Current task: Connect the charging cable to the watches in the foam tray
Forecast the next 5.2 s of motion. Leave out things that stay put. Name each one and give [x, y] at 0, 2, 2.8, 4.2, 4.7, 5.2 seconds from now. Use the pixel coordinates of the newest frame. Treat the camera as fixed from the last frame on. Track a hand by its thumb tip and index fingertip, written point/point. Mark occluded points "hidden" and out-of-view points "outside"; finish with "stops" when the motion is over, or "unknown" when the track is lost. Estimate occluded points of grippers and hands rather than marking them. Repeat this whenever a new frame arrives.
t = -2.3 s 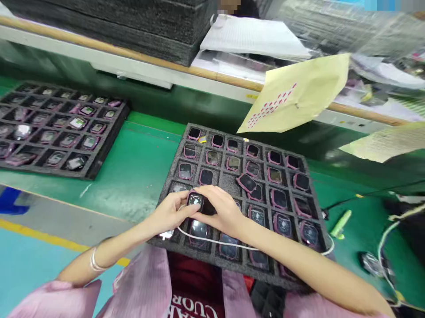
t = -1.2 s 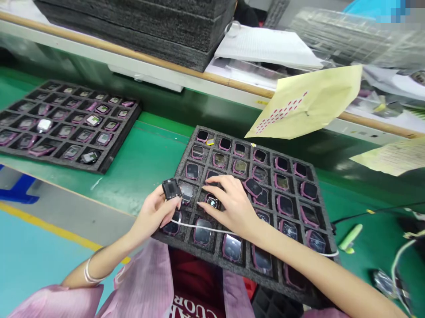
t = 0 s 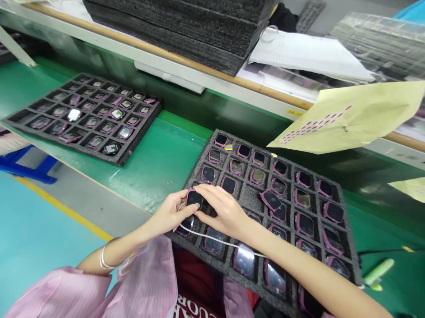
black charging dock with white cable: hidden [172, 193] [176, 210] hidden hidden hidden
purple smartwatch body: [187, 225] [187, 225] [199, 211] [186, 227] stops
left hand: [202, 204]/[205, 196] [178, 203]/[179, 197] [185, 227]/[188, 216] [191, 229]/[196, 219] stops
right hand: [197, 208]/[192, 189] [201, 204]/[202, 189] [196, 223]/[195, 204] [188, 238]/[182, 217] stops

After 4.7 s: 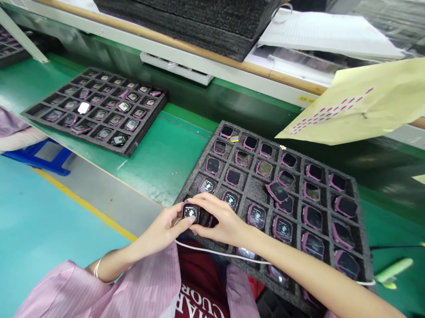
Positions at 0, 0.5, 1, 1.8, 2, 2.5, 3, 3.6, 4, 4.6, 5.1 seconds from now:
black charging dock with white cable: hidden hidden hidden [190, 223] [197, 218] [200, 212] [199, 210] [199, 210] [208, 202] hidden hidden
purple smartwatch body: [219, 229] [219, 229] [219, 229] [219, 229] [219, 229] [219, 229] [219, 229] [219, 229] [226, 231] [226, 220] [225, 224]
left hand: [195, 216]/[201, 208] [196, 217]/[201, 207] [193, 226]/[197, 210] [196, 239]/[198, 233] [205, 232]/[207, 223] [207, 226]/[208, 213] [207, 224]/[208, 212] [206, 222]/[207, 211] [218, 224]/[217, 210] [234, 226]/[232, 220] [230, 227]/[231, 220]
right hand: [192, 224]/[186, 203] [191, 226]/[186, 204] [190, 228]/[188, 201] [227, 208]/[228, 211] [222, 217]/[226, 215] [228, 212]/[230, 198] [234, 208]/[235, 191] [221, 223]/[226, 210] [222, 240]/[222, 220] [227, 231]/[222, 209] [225, 234]/[223, 211]

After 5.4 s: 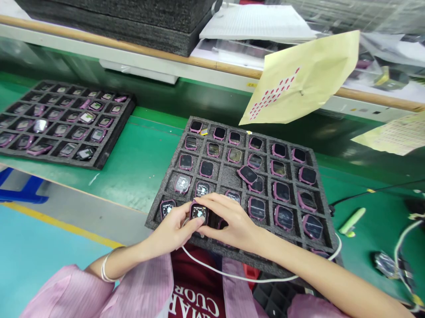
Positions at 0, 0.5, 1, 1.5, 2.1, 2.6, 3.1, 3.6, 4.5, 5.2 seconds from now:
black charging dock with white cable: hidden [167, 203] [207, 204] [220, 211] hidden hidden hidden hidden [251, 232] hidden
purple smartwatch body: [199, 213] [206, 207] hidden hidden hidden hidden hidden hidden [197, 229] [197, 229]
purple smartwatch body: [225, 236] [225, 236] [224, 234] [233, 221] [225, 215] [225, 218] [224, 221] [224, 222] hidden [243, 243]
purple smartwatch body: hidden hidden hidden hidden hidden hidden hidden hidden [258, 249] [268, 247]
left hand: [204, 216]/[206, 211] [183, 212]/[178, 199] [215, 218]/[215, 213] [232, 242]/[233, 222] [234, 223]/[229, 219] [235, 227]/[233, 222] [234, 228]/[234, 222] [232, 228]/[232, 221] [263, 250]/[258, 240] [274, 274]/[267, 239]
right hand: [198, 224]/[194, 201] [198, 222]/[199, 200] [223, 242]/[226, 227] [235, 230]/[229, 209] [227, 225]/[219, 203] [228, 229]/[219, 210] [224, 231]/[220, 210] [223, 234]/[220, 211] [260, 259]/[258, 240] [271, 257]/[269, 233]

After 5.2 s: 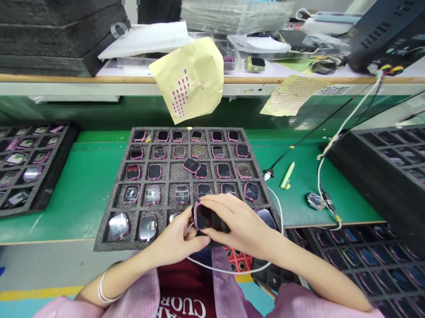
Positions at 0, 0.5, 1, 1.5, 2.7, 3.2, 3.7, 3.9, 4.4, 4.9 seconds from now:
purple smartwatch body: [204, 216] [197, 216] [199, 220] [199, 221] [207, 221] [206, 225] hidden hidden hidden hidden
purple smartwatch body: hidden hidden hidden hidden hidden [235, 224] [215, 222] [211, 220] [212, 223] [215, 222]
left hand: [211, 237]/[209, 210] [204, 221]/[208, 217] [207, 225]/[207, 223] [206, 225]/[208, 222] unknown
right hand: [206, 224]/[199, 205] [198, 229]/[194, 211] [201, 225]/[195, 212] [201, 228]/[196, 212] [207, 233]/[205, 211] [237, 234]/[235, 218] [216, 231]/[210, 211] [213, 232]/[208, 212] [213, 236]/[209, 213] [219, 234]/[215, 213]

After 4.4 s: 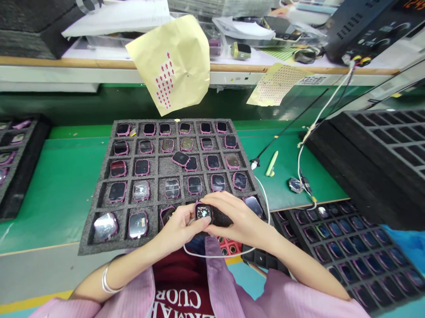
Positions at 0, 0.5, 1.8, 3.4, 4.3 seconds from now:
purple smartwatch body: [204, 213] [206, 212] hidden [224, 213] [224, 213]
purple smartwatch body: [252, 206] [252, 206] [206, 218] [202, 212] [204, 219]
left hand: [212, 218]/[211, 219] [215, 220]/[214, 215] [216, 222]/[212, 212] [212, 221]/[213, 208] [214, 226]/[212, 222]

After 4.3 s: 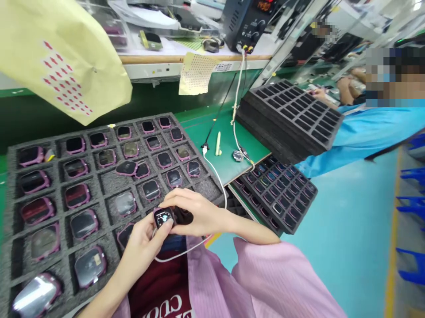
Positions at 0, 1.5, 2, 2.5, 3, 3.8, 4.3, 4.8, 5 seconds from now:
black charging dock with white cable: hidden [161, 213] [169, 235] [253, 118] [199, 129] hidden hidden hidden hidden
purple smartwatch body: [163, 217] [203, 186] [207, 184] stops
purple smartwatch body: [127, 168] [127, 168] [127, 168] [127, 168] [133, 165] [66, 115] [62, 109] [66, 113] [68, 115]
left hand: [174, 219]/[174, 215] [174, 224]/[170, 211] [180, 242]/[155, 201] [142, 240]/[142, 195] [140, 167]/[135, 159] [90, 111]/[91, 103] [75, 98]/[91, 102] [76, 101]/[93, 104] [87, 114]/[85, 101]
right hand: [169, 227]/[160, 210] [202, 198]/[198, 180] [164, 279]/[160, 201] [241, 149]/[228, 148] [200, 127]/[200, 128] [74, 102]/[61, 94] [77, 97]/[67, 93] [75, 94]/[72, 94] [71, 82]/[79, 91]

